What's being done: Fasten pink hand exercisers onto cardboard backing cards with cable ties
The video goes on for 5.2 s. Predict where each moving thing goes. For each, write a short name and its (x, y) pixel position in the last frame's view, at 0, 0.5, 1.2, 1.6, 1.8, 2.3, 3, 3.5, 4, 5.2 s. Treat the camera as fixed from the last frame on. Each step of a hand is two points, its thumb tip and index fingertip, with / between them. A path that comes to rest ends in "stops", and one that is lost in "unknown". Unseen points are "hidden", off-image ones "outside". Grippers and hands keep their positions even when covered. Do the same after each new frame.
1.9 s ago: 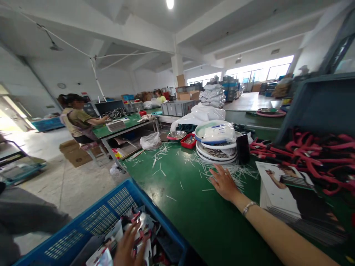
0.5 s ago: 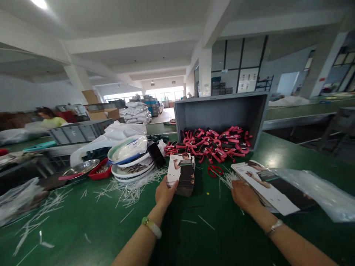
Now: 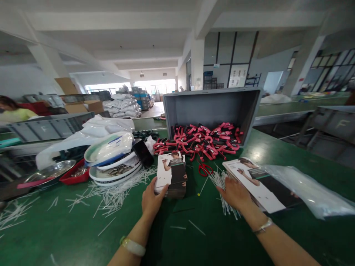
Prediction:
printed cardboard backing card: (171, 170) (172, 171) (170, 173) (167, 169) (169, 169) (165, 167) (166, 164) (172, 170) (169, 172) (169, 170)
white cable tie: hidden hidden (208, 167) (196, 164) (194, 170) (182, 161) (182, 166) (172, 178) hidden (169, 166)
left hand: (165, 185)/(156, 178) (165, 186)/(157, 178) (164, 173)/(160, 172) (160, 172)/(156, 167) (163, 173)/(161, 166) (166, 168)/(167, 165) (171, 169)/(169, 166) (163, 170)/(164, 173) (163, 170)/(166, 171) (161, 171)/(161, 176)
right hand: (219, 186)/(226, 181) (211, 185)/(211, 182) (210, 171)/(211, 175) (195, 167)/(199, 171) (190, 165)/(195, 168) (176, 158)/(182, 160) (171, 163)/(177, 167) (185, 158)/(186, 160) unknown

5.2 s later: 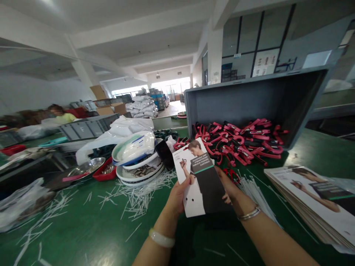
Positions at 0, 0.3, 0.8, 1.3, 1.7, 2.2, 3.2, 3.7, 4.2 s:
white cable tie: (200, 174) (201, 162) (198, 168) hidden hidden hidden (198, 158) (199, 162) (200, 158)
white cable tie: hidden hidden hidden (239, 181) (212, 170) (208, 174) (210, 173) (213, 177) hidden
left hand: (191, 179)/(190, 184) (197, 178)/(197, 180) (192, 176)/(184, 167) (186, 183)/(181, 172) (190, 181)/(185, 180) (191, 177)/(183, 178) (194, 179)/(195, 176) (203, 194)/(204, 193) unknown
right hand: (203, 167)/(200, 164) (206, 167)/(204, 160) (221, 157)/(219, 158) (245, 185)/(245, 190) (213, 165)/(216, 170) (208, 169)/(213, 174) (204, 173)/(209, 178) (208, 179)/(210, 176) (202, 197)/(202, 186)

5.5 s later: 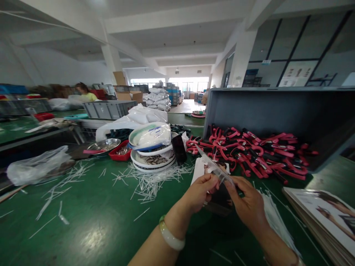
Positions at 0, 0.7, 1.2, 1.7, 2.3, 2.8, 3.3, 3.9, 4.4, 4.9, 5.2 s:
printed cardboard backing card: (215, 166) (214, 171) (210, 175) (214, 183) stops
white cable tie: (220, 183) (218, 184) (207, 184) (216, 189) (216, 189) (216, 189) hidden hidden hidden hidden hidden
pink and black hand exerciser: hidden hidden hidden (237, 155) (238, 148) (209, 169) (210, 181) (215, 179) stops
left hand: (219, 177)/(216, 188) (216, 173)/(206, 164) (196, 171)/(196, 176) (205, 185)/(200, 171) (206, 185)/(201, 171) (201, 177)/(197, 167) (205, 181)/(198, 167) (217, 165)/(217, 164) (213, 168)/(217, 169) (212, 170)/(217, 171) (211, 170)/(217, 171)
right hand: (227, 183)/(223, 179) (222, 188)/(216, 182) (219, 184)/(217, 184) (239, 158)/(235, 155) (238, 146)/(236, 144) (206, 176)/(208, 171) (217, 182)/(212, 179) (215, 176)/(214, 179) (213, 173)/(213, 176) (213, 175)/(213, 178) (212, 174)/(214, 179)

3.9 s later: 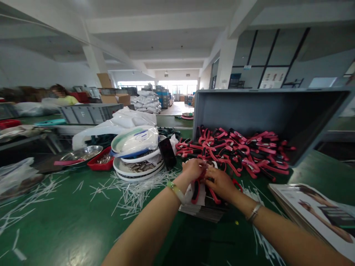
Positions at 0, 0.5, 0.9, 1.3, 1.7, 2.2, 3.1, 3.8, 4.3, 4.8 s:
pink and black hand exerciser: (204, 183) (203, 184) (203, 185) (203, 185) (203, 184) (205, 184) (199, 178) (199, 179) (199, 181) (197, 179)
left hand: (206, 167)/(206, 166) (201, 170)/(206, 171) (201, 172)/(206, 173) (200, 173)/(206, 174) (201, 177)/(207, 175) (202, 173)/(203, 173) (199, 179)/(196, 172) (201, 175)/(199, 174) (187, 181)/(182, 177) (186, 186)/(190, 178)
right hand: (204, 179)/(204, 182) (201, 176)/(202, 180) (202, 178)/(202, 182) (201, 177)/(203, 182) (200, 176)/(204, 182) (204, 176)/(202, 174) (204, 182)/(201, 185) (205, 182)/(204, 188) (210, 198)/(206, 195) (200, 189)/(198, 194)

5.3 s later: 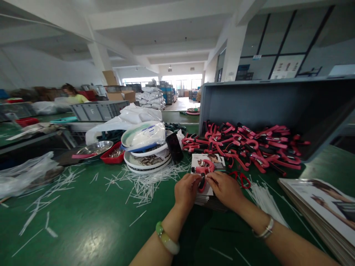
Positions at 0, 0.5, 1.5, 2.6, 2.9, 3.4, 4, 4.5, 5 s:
printed cardboard backing card: (210, 177) (210, 177) (210, 177) (210, 177) (210, 177) (210, 177) (210, 177) (211, 173) (218, 181)
pink and black hand exerciser: (206, 171) (206, 171) (206, 171) (206, 171) (206, 171) (206, 172) (206, 170) (211, 169) (215, 176)
left hand: (198, 179)/(202, 178) (199, 179)/(203, 178) (198, 179)/(201, 177) (196, 181)/(199, 179) (197, 179)/(202, 179) (203, 180)/(205, 176) (203, 181)/(205, 179) (206, 182)/(203, 178) (199, 179)/(196, 177)
right hand: (208, 177)/(205, 180) (207, 178)/(205, 181) (205, 180)/(210, 186) (204, 178)/(205, 181) (204, 179)/(205, 184) (207, 177)/(206, 180) (211, 175)/(212, 180) (214, 174)/(211, 175) (211, 182)/(209, 186)

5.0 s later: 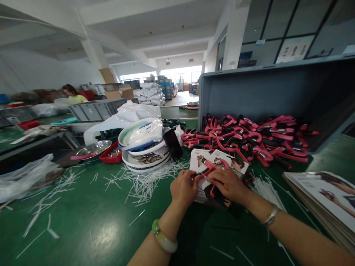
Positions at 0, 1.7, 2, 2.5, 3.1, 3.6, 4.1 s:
printed cardboard backing card: (219, 177) (209, 172) stops
white cable tie: (202, 174) (202, 171) (208, 169) (213, 169) (208, 167) hidden hidden
pink and black hand exerciser: (215, 173) (207, 169) stops
red-handled scissors: (248, 179) (249, 175) (256, 178) (233, 175) (223, 169) (229, 174) (228, 180)
left hand: (199, 176)/(195, 174) (200, 177)/(196, 175) (210, 173)/(207, 172) (207, 170)/(207, 175) (207, 170)/(207, 175) (197, 164)/(198, 167) (203, 174)/(199, 176)
right hand: (211, 179)/(208, 184) (241, 171)/(247, 175) (248, 179)/(246, 173) (236, 173)/(226, 169) (230, 169)/(218, 165) (228, 175)/(222, 169) (222, 192)/(223, 184)

